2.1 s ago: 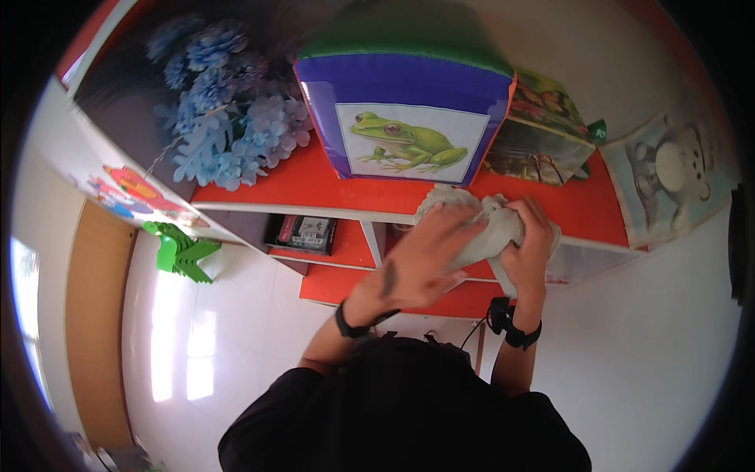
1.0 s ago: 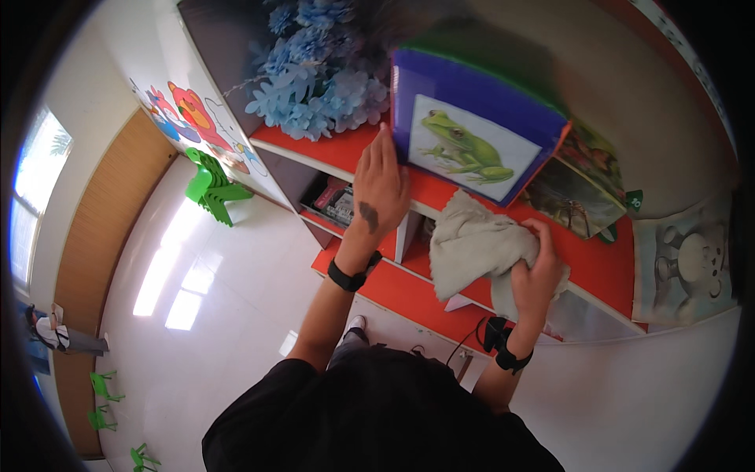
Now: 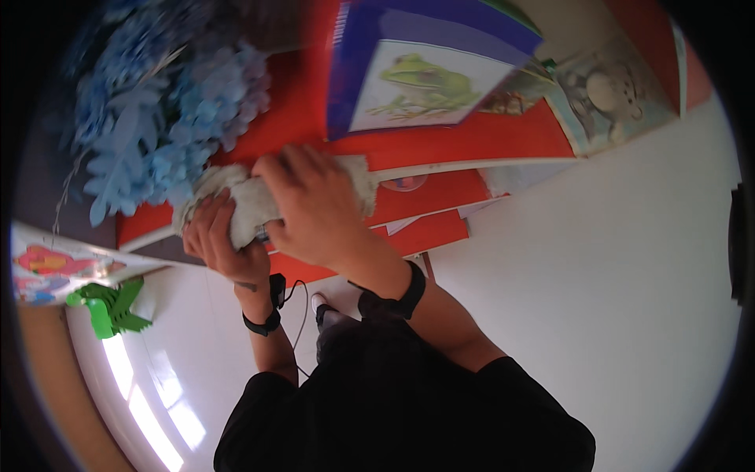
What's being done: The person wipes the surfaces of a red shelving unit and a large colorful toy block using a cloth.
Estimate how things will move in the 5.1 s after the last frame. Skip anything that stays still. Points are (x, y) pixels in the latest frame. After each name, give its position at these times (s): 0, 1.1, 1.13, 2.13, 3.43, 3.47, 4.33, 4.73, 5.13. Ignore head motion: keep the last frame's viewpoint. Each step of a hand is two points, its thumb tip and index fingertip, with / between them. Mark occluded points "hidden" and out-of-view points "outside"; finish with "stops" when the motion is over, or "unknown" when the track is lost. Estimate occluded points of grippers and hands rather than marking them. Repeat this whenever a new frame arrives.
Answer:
light grey cleaning cloth: (250, 203) (455, 160) (458, 161) (509, 164) (212, 225) (212, 226) (302, 179) (463, 150) (526, 151)
left hand: (241, 224)/(232, 200) (431, 185)/(445, 156) (436, 186)/(449, 157) (490, 180)/(500, 152) (215, 237)/(192, 225) (215, 237)/(192, 226) (295, 201)/(283, 171) (455, 165)/(458, 137) (516, 170)/(523, 143)
right hand: (281, 210)/(264, 172) (466, 167)/(469, 142) (471, 167)/(475, 143) (522, 161)/(516, 141) (235, 229)/(217, 192) (235, 232)/(216, 194) (330, 190)/(334, 154) (475, 154)/(471, 129) (532, 145)/(528, 126)

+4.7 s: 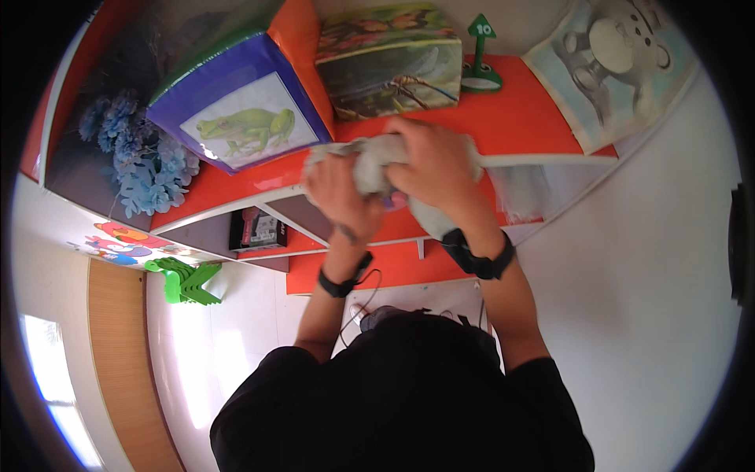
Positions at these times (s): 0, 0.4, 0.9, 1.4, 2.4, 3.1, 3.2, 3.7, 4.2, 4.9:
light grey cleaning cloth: (377, 163) (500, 155) (429, 164) (347, 197) (360, 179) (403, 166) (389, 167) (270, 196) (247, 209) (333, 189)
left hand: (377, 180)/(361, 150) (486, 182)/(481, 143) (399, 203)/(402, 161) (246, 193)/(210, 152) (340, 213)/(317, 170) (382, 202)/(387, 169) (370, 205)/(374, 174) (265, 220)/(265, 218) (242, 228)/(240, 225) (320, 212)/(318, 196)
right hand: (395, 165)/(391, 138) (513, 145)/(505, 121) (454, 166)/(440, 133) (390, 176)/(382, 121) (377, 182)/(378, 141) (419, 182)/(415, 142) (404, 185)/(402, 149) (271, 220)/(279, 198) (261, 219)/(248, 204) (355, 210)/(341, 189)

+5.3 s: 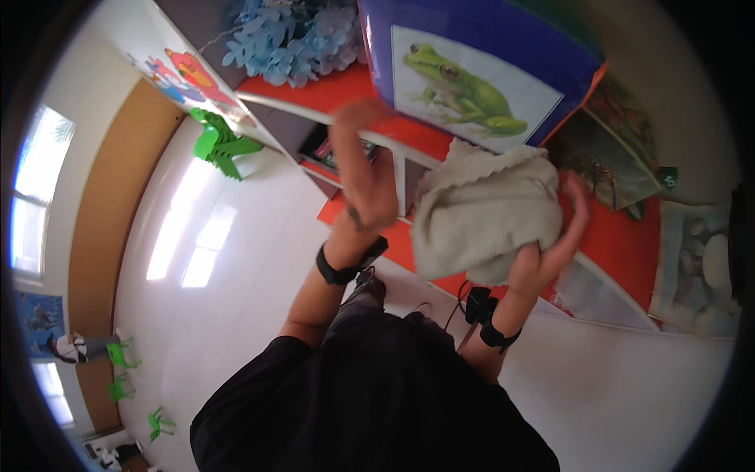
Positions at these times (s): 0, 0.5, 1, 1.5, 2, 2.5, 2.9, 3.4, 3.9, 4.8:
light grey cleaning cloth: (486, 212) (472, 211) (381, 298) (336, 337) (189, 343) (439, 230) (461, 169) (400, 131) (497, 179) (394, 131)
large colorful toy block with frog picture: (478, 71) (479, 66) (284, 185) (315, 335) (157, 275) stops
left hand: (397, 150)/(390, 110) (374, 125)/(363, 81) (248, 283)/(252, 249) (289, 335)/(297, 345) (180, 371)/(155, 360) (405, 233)/(416, 212) (433, 187)/(458, 150) (400, 152)/(398, 122) (487, 211)/(491, 174) (377, 164)/(381, 127)
right hand: (525, 224)/(560, 176) (510, 228)/(555, 190) (389, 301)/(393, 251) (328, 313)/(324, 295) (220, 327)/(188, 313) (448, 244)/(465, 226) (470, 198)/(480, 161) (419, 163)/(420, 126) (512, 201)/(517, 175) (403, 159)/(416, 130)

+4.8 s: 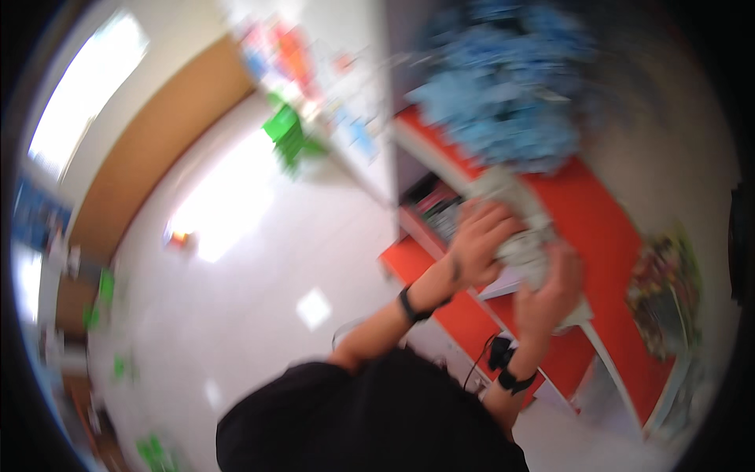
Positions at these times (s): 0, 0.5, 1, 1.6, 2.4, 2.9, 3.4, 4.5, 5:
light grey cleaning cloth: (526, 236) (609, 351) (581, 315) (420, 232) (432, 298) (493, 314) (532, 352) (447, 279) (463, 267)
left hand: (498, 257)/(518, 229) (576, 368)/(612, 356) (551, 328)/(579, 318) (405, 241)/(413, 235) (417, 287)/(436, 290) (477, 310)/(491, 310) (524, 355)/(539, 348) (434, 283)/(446, 278) (448, 282)/(459, 271)
right hand: (526, 266)/(545, 244) (606, 369)/(616, 367) (576, 338)/(594, 327) (423, 252)/(416, 239) (436, 309)/(436, 292) (490, 323)/(497, 307) (533, 353)/(543, 344) (452, 296)/(455, 277) (455, 281)/(464, 264)

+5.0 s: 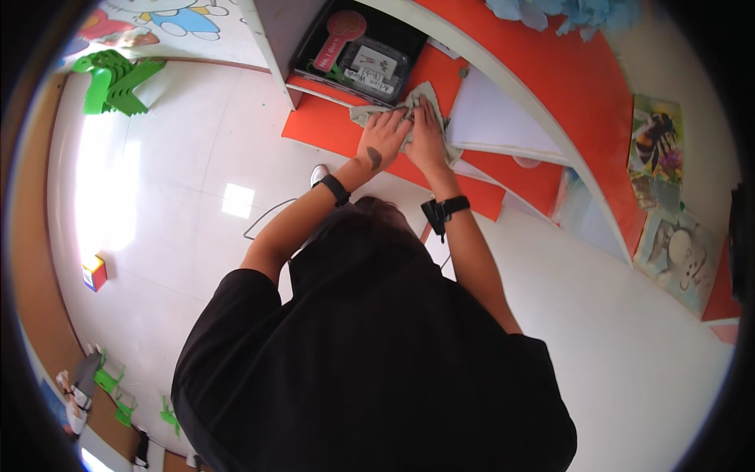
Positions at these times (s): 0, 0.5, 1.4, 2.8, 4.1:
light grey cleaning cloth: (410, 114) (395, 131) (601, 200) (449, 56) (605, 227)
left hand: (399, 137)/(408, 122) (372, 157)/(387, 144) (589, 194)/(611, 189) (426, 68)/(397, 36) (585, 227)/(610, 227)
right hand: (406, 132)/(412, 110) (393, 150)/(395, 135) (597, 212)/(618, 190) (420, 91)/(446, 40) (597, 218)/(622, 214)

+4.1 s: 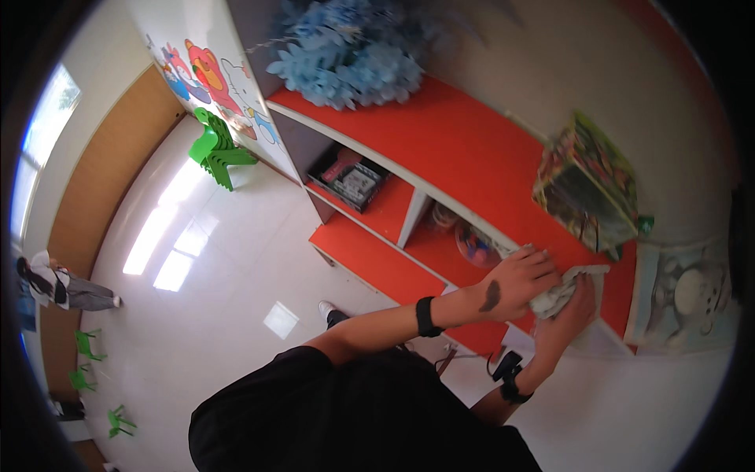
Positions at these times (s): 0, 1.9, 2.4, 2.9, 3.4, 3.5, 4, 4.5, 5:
light grey cleaning cloth: (557, 293) (299, 150) (292, 139) (309, 71) (327, 126) (323, 133) (291, 163) (350, 148) (348, 137)
left hand: (525, 295)/(554, 283) (305, 164)/(321, 138) (295, 146)/(313, 132) (282, 81)/(291, 73) (317, 123)/(328, 120) (317, 127)/(328, 125) (263, 170)/(264, 172) (315, 156)/(319, 144) (336, 143)/(327, 137)
right hand: (550, 291)/(579, 273) (287, 146)/(281, 141) (292, 131)/(292, 128) (312, 78)/(333, 74) (312, 137)/(324, 134) (309, 142)/(321, 141) (276, 191)/(293, 174) (362, 178)/(376, 150) (359, 161)/(367, 138)

